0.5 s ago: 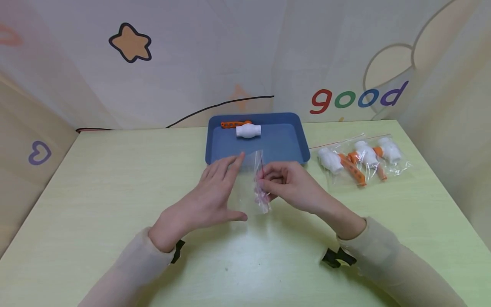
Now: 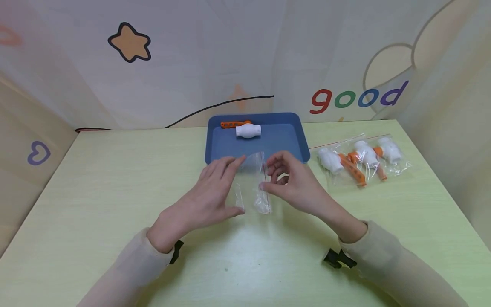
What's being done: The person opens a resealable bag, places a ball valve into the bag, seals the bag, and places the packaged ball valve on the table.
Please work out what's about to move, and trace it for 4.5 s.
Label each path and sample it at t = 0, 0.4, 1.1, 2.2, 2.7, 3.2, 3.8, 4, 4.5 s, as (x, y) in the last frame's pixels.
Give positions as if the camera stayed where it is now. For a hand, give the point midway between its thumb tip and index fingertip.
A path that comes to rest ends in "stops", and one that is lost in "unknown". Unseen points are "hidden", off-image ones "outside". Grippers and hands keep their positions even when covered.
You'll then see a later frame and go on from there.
left hand: (248, 183) (246, 184) (246, 185) (237, 181) (235, 184) (223, 186) (241, 185) (239, 184) (235, 182)
right hand: (265, 176) (264, 181) (256, 181) (256, 186) (253, 186) (254, 186) (251, 190) (253, 187) (263, 162)

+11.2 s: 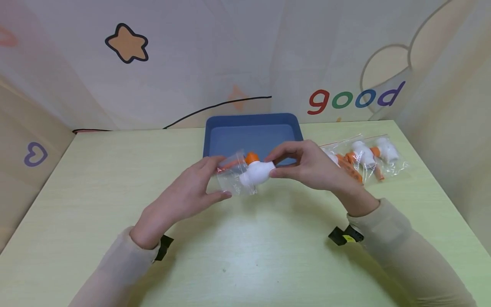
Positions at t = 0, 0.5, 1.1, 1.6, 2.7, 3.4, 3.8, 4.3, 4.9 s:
clear resealable plastic bag: (229, 177) (234, 179) (236, 179) (236, 180) (233, 179) (235, 174) (238, 173) (243, 172) (244, 172)
white ball valve with orange handle: (255, 171) (248, 175) (243, 177) (239, 177) (234, 175) (235, 171) (238, 170) (239, 174) (243, 178)
left hand: (232, 176) (236, 177) (241, 177) (242, 176) (239, 176) (241, 172) (244, 169) (242, 162) (230, 151)
right hand: (269, 168) (263, 172) (258, 175) (255, 178) (267, 166) (257, 177) (258, 169) (261, 163) (265, 157)

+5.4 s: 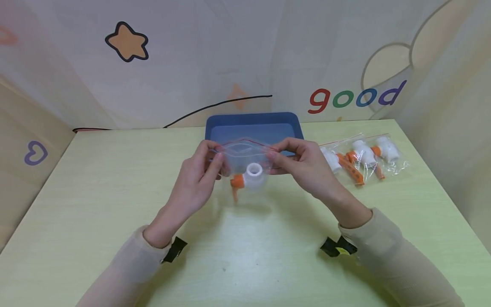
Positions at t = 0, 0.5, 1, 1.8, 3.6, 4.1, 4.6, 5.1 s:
clear resealable plastic bag: (248, 171) (247, 170) (250, 170) (246, 173) (250, 183) (253, 186) (253, 189) (256, 194)
white ball valve with orange handle: (250, 179) (251, 174) (255, 176) (251, 180) (256, 191) (258, 194) (257, 196) (262, 199)
left hand: (228, 155) (225, 153) (229, 152) (230, 155) (243, 167) (248, 173) (251, 176) (256, 180)
right hand: (269, 155) (272, 152) (276, 150) (274, 155) (272, 166) (269, 171) (264, 176) (264, 180)

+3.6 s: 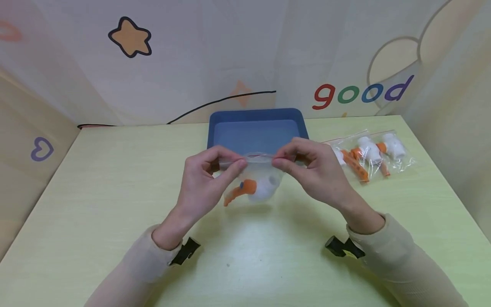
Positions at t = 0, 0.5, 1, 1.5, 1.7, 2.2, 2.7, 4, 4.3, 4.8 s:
clear resealable plastic bag: (253, 180) (256, 183) (257, 186) (260, 191) (259, 192) (255, 187) (257, 189) (248, 181) (250, 184) (254, 184)
white ball valve with orange handle: (259, 188) (261, 191) (260, 193) (265, 196) (264, 199) (258, 194) (261, 196) (253, 182) (254, 186) (257, 185)
left hand: (247, 164) (252, 170) (255, 173) (260, 177) (260, 178) (253, 175) (257, 178) (252, 166) (257, 170) (259, 172)
right hand: (276, 163) (273, 168) (268, 173) (267, 177) (265, 178) (269, 176) (268, 175) (252, 183) (247, 184) (252, 182)

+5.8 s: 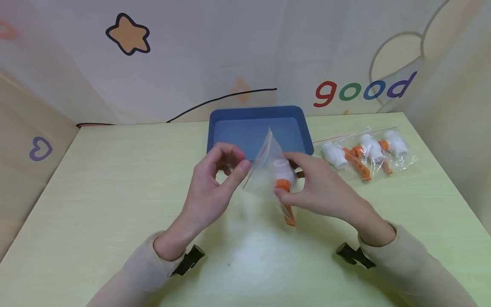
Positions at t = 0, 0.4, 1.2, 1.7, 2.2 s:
clear resealable plastic bag: (275, 173) (302, 178) (343, 197) (363, 199) hidden
white ball valve with orange handle: (283, 176) (310, 180) (349, 196) (368, 196) hidden
left hand: (250, 162) (254, 167) (262, 176) (262, 183) unknown
right hand: (278, 173) (303, 177) (335, 195) (351, 198) unknown

